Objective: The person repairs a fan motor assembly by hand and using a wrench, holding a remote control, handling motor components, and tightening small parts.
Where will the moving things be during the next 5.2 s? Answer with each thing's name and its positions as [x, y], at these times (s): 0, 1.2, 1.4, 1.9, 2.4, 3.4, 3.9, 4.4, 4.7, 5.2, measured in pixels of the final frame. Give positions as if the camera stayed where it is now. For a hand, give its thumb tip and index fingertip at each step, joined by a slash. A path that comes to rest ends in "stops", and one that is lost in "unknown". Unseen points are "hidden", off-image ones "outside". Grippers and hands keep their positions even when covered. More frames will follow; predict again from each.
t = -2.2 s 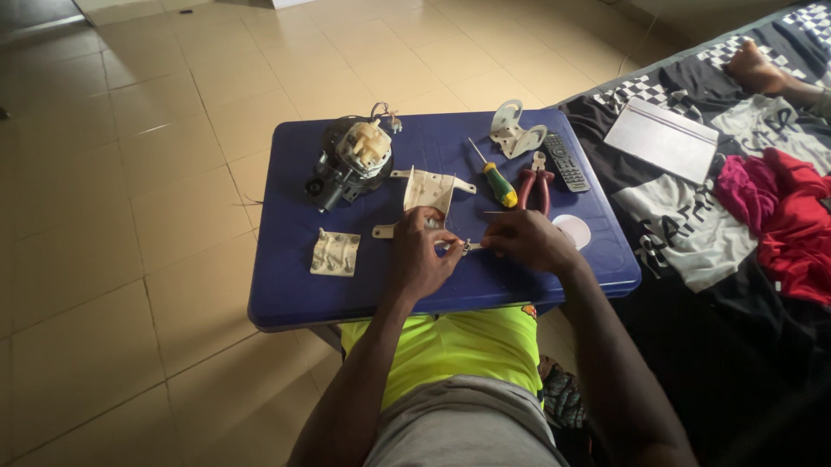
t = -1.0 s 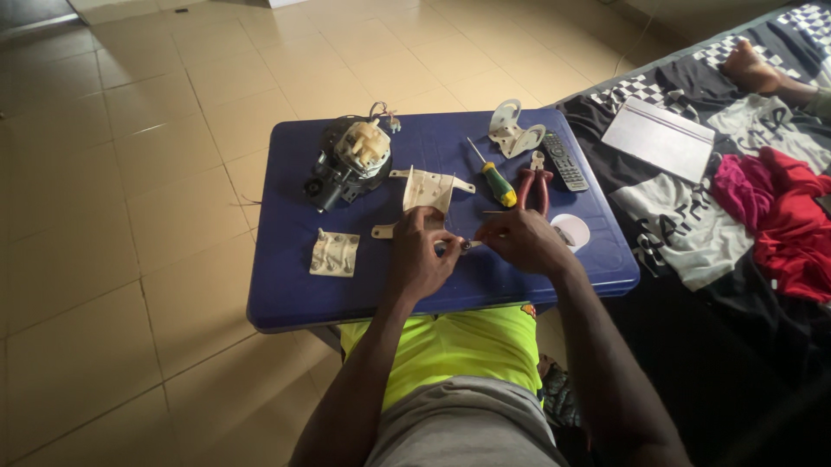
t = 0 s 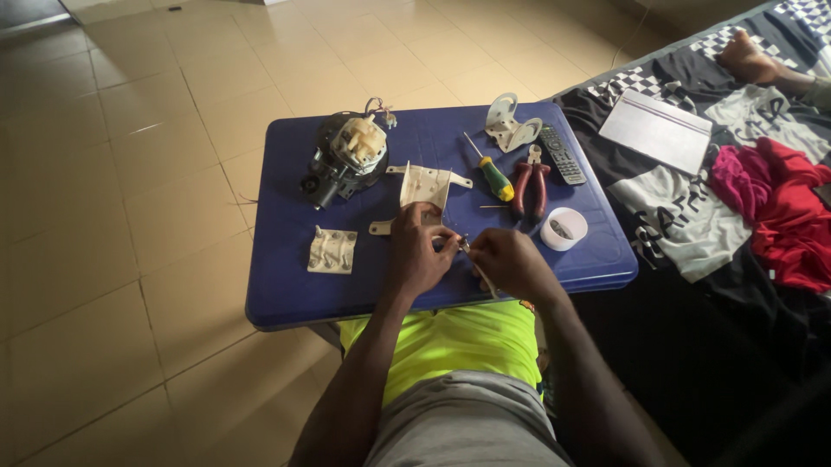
small metal wrench: [478, 270] [473, 253] [476, 270] [477, 244] [474, 246] [479, 240] [475, 253] [481, 243] stops
right hand: [472, 252]/[474, 257] [480, 256]/[480, 257] [474, 256]/[475, 259] [488, 241]/[486, 239] [487, 244]/[485, 239] [493, 232]/[484, 234] [484, 256]/[480, 253] [500, 243]/[490, 237] [492, 234]/[485, 233] [490, 235]/[481, 233]

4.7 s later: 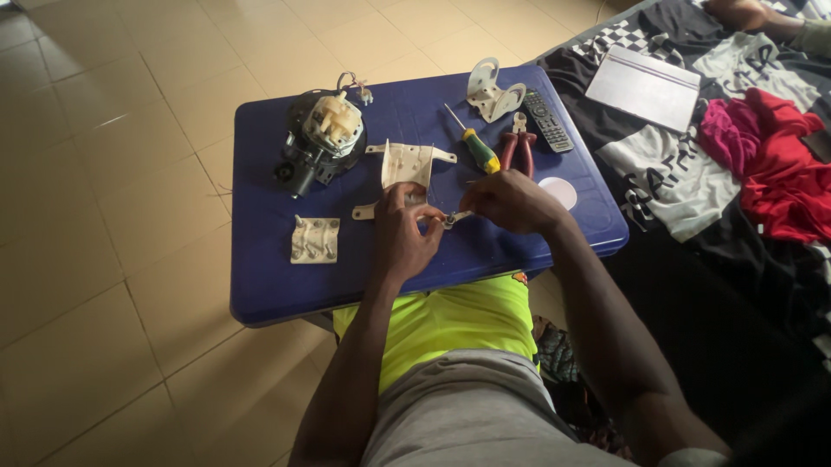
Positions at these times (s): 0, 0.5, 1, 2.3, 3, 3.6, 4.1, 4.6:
small metal wrench: [461, 215] [459, 216] [460, 221] [459, 219] [465, 252] [459, 220] [458, 224] [457, 227]
right hand: [475, 208]/[467, 207] [473, 209]/[464, 207] [472, 219]/[468, 215] [470, 214]/[464, 211] [457, 233]/[458, 236] [473, 217]/[467, 214] [472, 219]/[468, 219] [464, 228]/[461, 225]

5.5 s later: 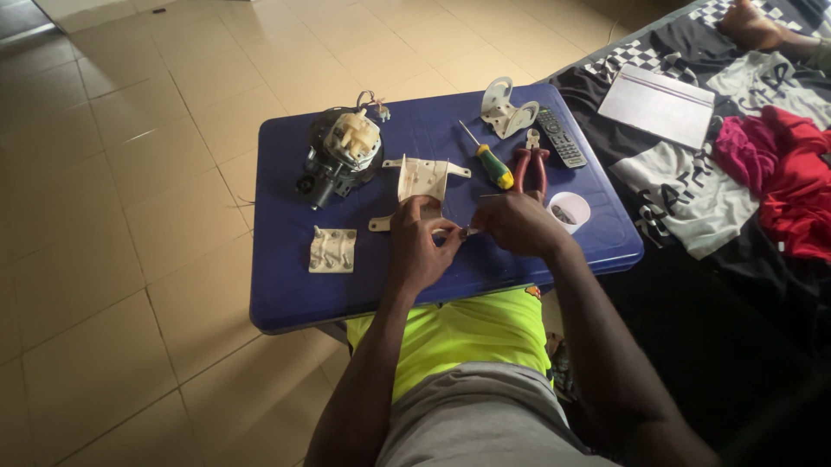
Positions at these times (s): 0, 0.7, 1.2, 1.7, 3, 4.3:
right hand: [491, 226]/[478, 227] [484, 233]/[475, 231] [482, 222]/[477, 223] [476, 245]/[474, 237] [484, 225]/[472, 225] [483, 226]/[474, 227]

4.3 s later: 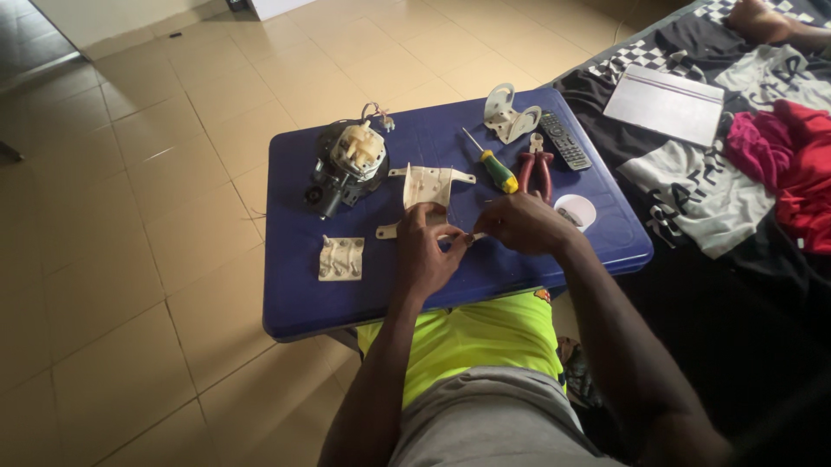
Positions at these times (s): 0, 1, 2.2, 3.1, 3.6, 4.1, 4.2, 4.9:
small metal wrench: [478, 236] [480, 246] [482, 263] [492, 264] [478, 234] [478, 235] [478, 239] [477, 248]
right hand: [489, 230]/[480, 231] [492, 244]/[480, 240] [480, 257]/[475, 245] [489, 256]/[478, 243] [498, 230]/[485, 226] [498, 228]/[487, 228] [499, 233]/[488, 233] [487, 249]/[480, 245]

